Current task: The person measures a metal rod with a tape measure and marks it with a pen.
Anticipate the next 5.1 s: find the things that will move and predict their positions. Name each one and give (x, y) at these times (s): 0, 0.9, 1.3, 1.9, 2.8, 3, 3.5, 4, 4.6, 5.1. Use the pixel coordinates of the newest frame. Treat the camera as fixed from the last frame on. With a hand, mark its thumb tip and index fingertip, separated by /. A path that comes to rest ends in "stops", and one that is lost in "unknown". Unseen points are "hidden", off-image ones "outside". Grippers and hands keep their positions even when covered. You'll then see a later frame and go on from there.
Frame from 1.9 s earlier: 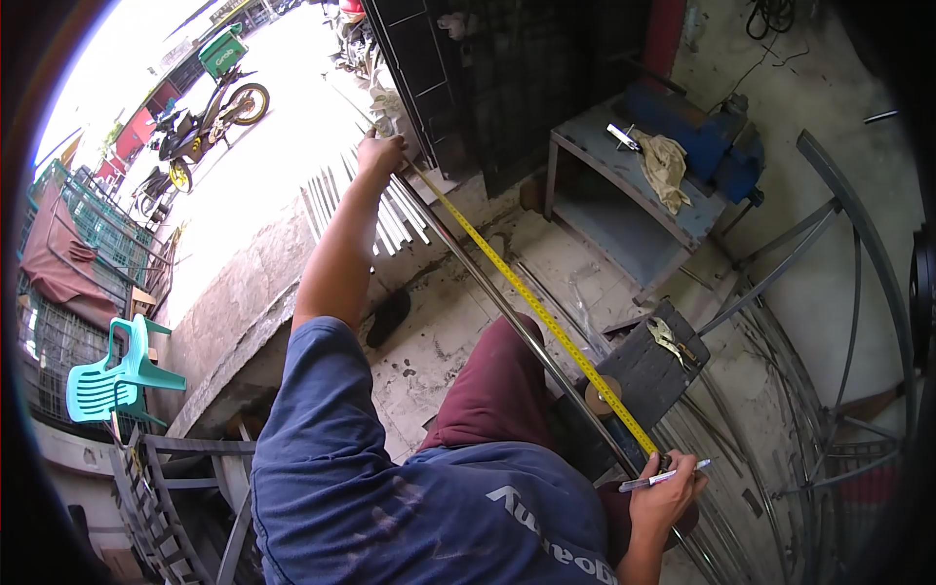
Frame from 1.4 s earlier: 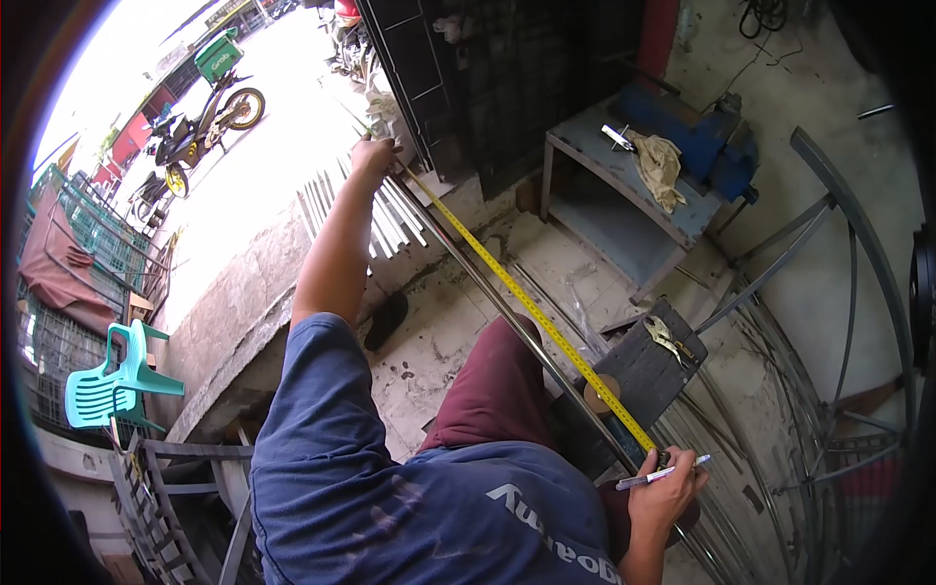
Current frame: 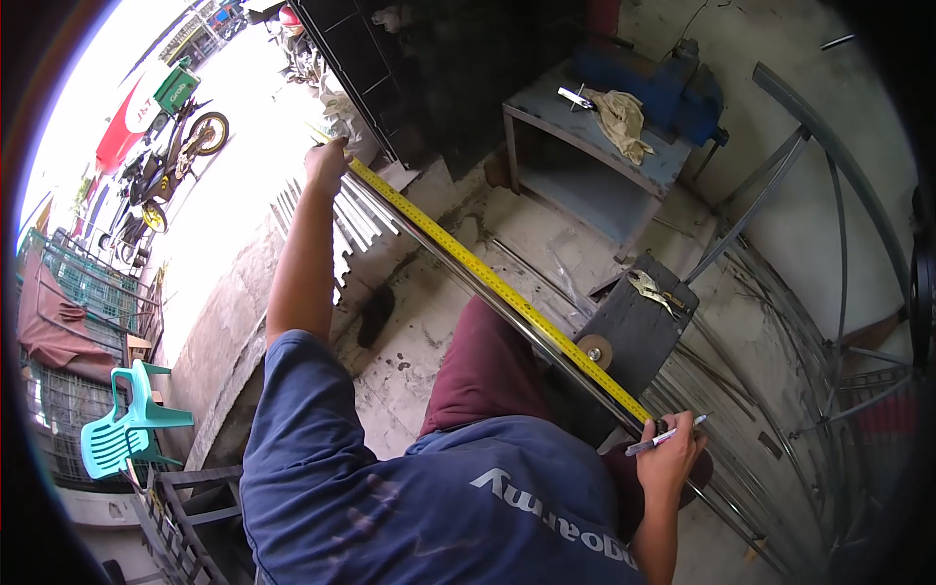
yellow tape measure: (505, 290) (586, 350) (596, 365) (594, 369) (591, 370) (590, 369) (587, 369) (571, 362) (580, 358) (572, 361)
white marker pen: (663, 437) (704, 465) (710, 475) (712, 479) (712, 480) (711, 480) (706, 487) (707, 484) (650, 446) (611, 430)
long shiny metal rod: (505, 310) (621, 382) (621, 382) (621, 382) (623, 384) (619, 383) (615, 380) (587, 362) (584, 367) (583, 369)
left hand: (344, 138)/(340, 150) (459, 175)/(453, 148) (488, 230)/(492, 211) (486, 268)/(478, 255) (484, 271)/(476, 263) (486, 275)/(480, 268) (488, 279)/(483, 272) (487, 282)/(486, 276) (531, 318)/(532, 316) (541, 332)/(546, 330)
right hand: (651, 425)/(670, 424) (692, 456)/(709, 452) (699, 467)/(715, 463) (702, 471)/(717, 468) (701, 472)/(716, 471) (701, 472)/(716, 470) (695, 477)/(714, 473) (693, 478)/(715, 474) (636, 416)/(636, 410) (593, 407)/(603, 401)

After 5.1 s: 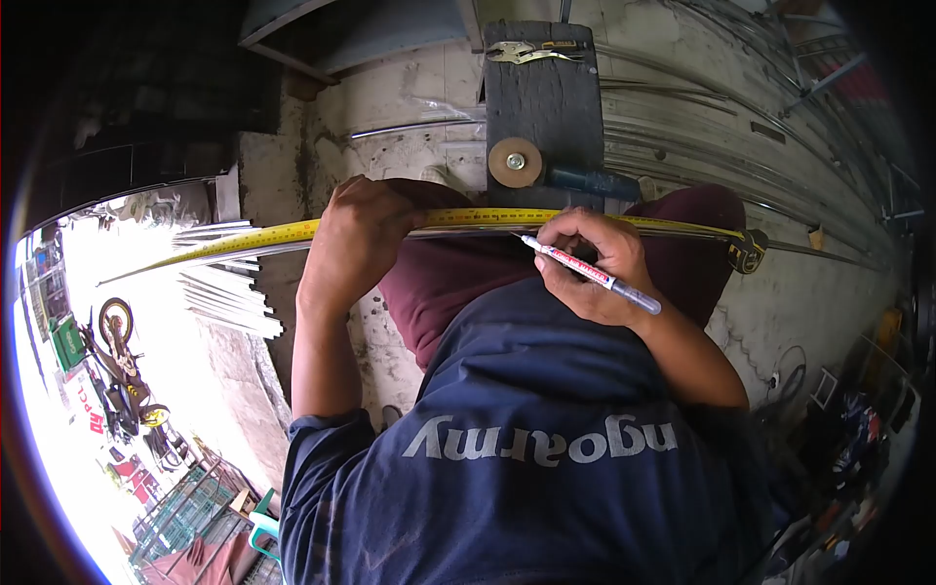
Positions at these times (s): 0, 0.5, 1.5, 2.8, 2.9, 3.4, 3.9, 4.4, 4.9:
yellow tape measure: (475, 216) (475, 214) (519, 219) (391, 231) (387, 231) (383, 233) (398, 234) (442, 233) (447, 234)
white marker pen: (588, 272) (686, 223) (801, 229) (605, 222) (604, 226) (597, 238) (586, 247) (530, 289) (510, 299)
long shiny metal rod: (483, 231) (483, 229) (533, 234) (377, 251) (374, 251) (366, 252) (392, 249) (432, 248) (435, 248)
left hand: (409, 219)/(412, 211) (408, 216)/(410, 209) (419, 219)/(410, 209) (294, 238)/(289, 232) (293, 242)/(289, 232) (295, 241)/(292, 234) (325, 239)/(322, 229) (412, 233)/(418, 216) (417, 235)/(426, 218)
right hand: (542, 259)/(547, 244) (646, 199)/(652, 184) (780, 194)/(783, 183) (548, 228)/(571, 212) (547, 230)/(568, 214) (553, 235)/(565, 218) (551, 232)/(537, 198) (471, 271)/(478, 259) (457, 270)/(473, 263)

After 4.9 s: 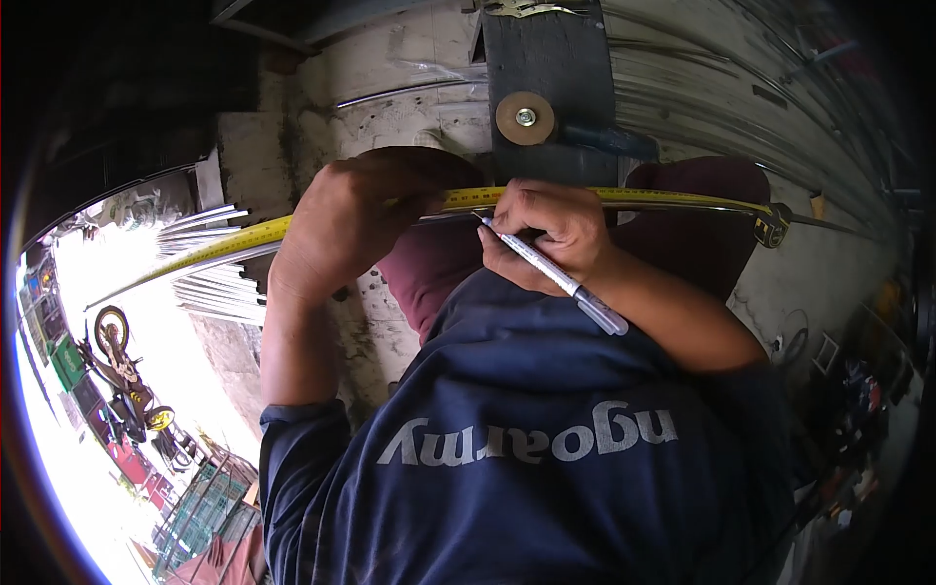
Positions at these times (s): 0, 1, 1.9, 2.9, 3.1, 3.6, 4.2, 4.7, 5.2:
yellow tape measure: (471, 197) (471, 197) (493, 194) hidden (458, 33) (821, 99) outside hidden hidden
white marker pen: (550, 271) (545, 271) (640, 270) (785, 205) (738, 164) (746, 124) outside outside (652, 83)
long shiny metal rod: (465, 214) (467, 210) (499, 202) (700, 321) (700, 321) (700, 321) (390, 190) (337, 187) (380, 178)
left hand: (435, 199)/(445, 179) (429, 203)/(436, 185) (428, 202)/(434, 187) (392, 90)/(379, 80) (690, 145)/(728, 106) (309, 227)/(282, 236) (356, 145)/(324, 144) (353, 146)/(324, 133) (355, 152)/(319, 142)
right hand: (484, 239)/(506, 230) (485, 233)/(507, 230) (592, 222)/(609, 217) (770, 204)/(806, 172) (716, 166)/(762, 128) (728, 134)/(772, 106) outside outside (620, 83)/(636, 82)

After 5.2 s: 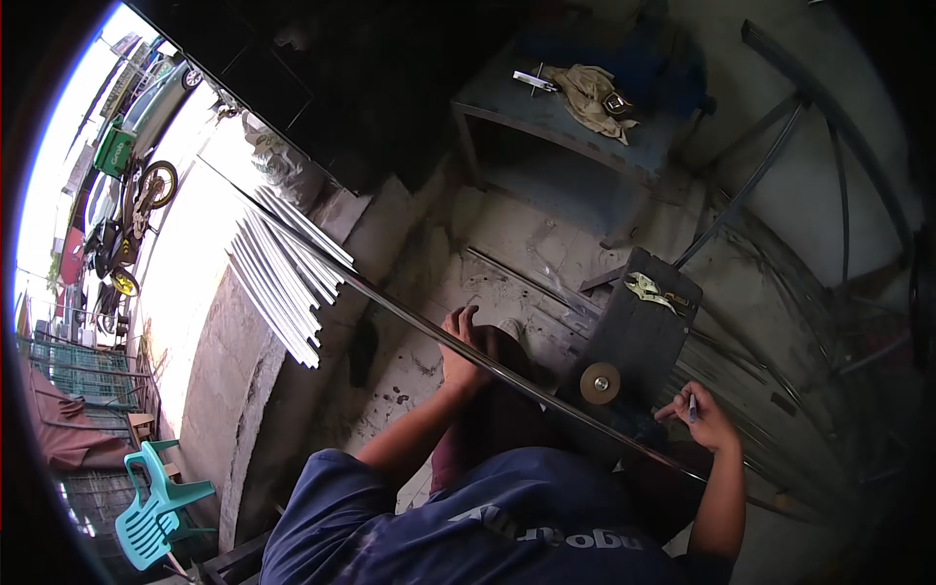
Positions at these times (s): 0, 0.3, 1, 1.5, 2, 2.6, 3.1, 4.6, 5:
white marker pen: (692, 408) (725, 427) (755, 496) (744, 511) (722, 492) (701, 372) (681, 283) (676, 291) (676, 291)
long shiny metal rod: (505, 374) (641, 479) (641, 479) (641, 479) (641, 479) (641, 479) (630, 476) (556, 410) (630, 403)
left hand: (491, 335)/(474, 307) (410, 346)/(393, 343) (682, 500)/(660, 518) (686, 487)/(675, 481) (680, 499)/(682, 484) (682, 365)/(686, 354) (667, 280)/(667, 271) (386, 344)/(379, 336) (512, 335)/(509, 325)
right hand: (674, 400)/(683, 402) (726, 422)/(751, 422) (754, 486)/(776, 487) (748, 519)/(752, 507) (730, 493)/(726, 494) (718, 480)/(732, 475) (703, 488)/(713, 484) (671, 498)/(641, 502) (720, 445)/(708, 437)

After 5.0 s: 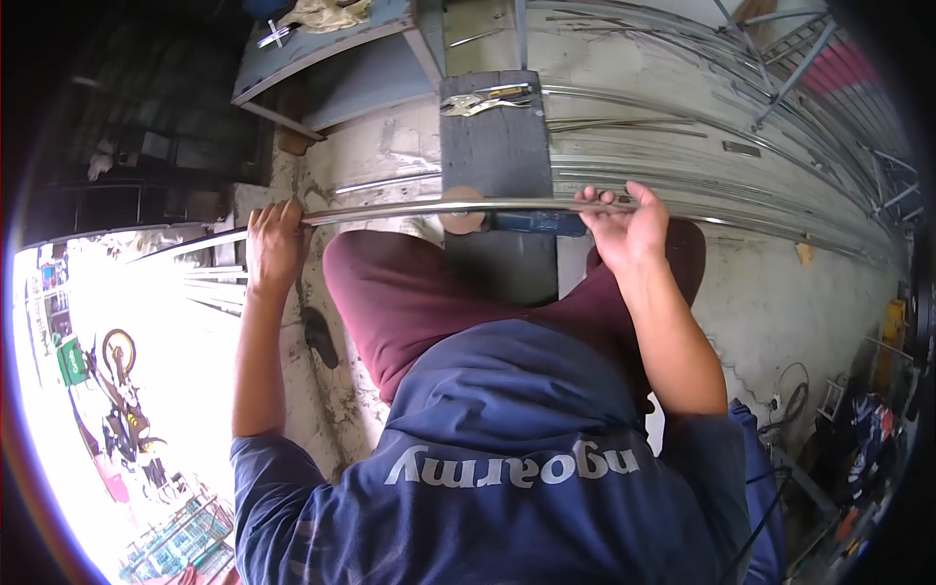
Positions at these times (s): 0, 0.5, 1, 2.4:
long shiny metal rod: (483, 205) (512, 158) (462, 157) (448, 169)
left hand: (308, 221)/(295, 216) (347, 166)/(336, 167) (355, 164)/(343, 162) (348, 184)/(339, 178)
right hand: (628, 187)/(609, 187) (651, 149)/(631, 158) (626, 140)/(614, 149) (591, 139)/(586, 153)

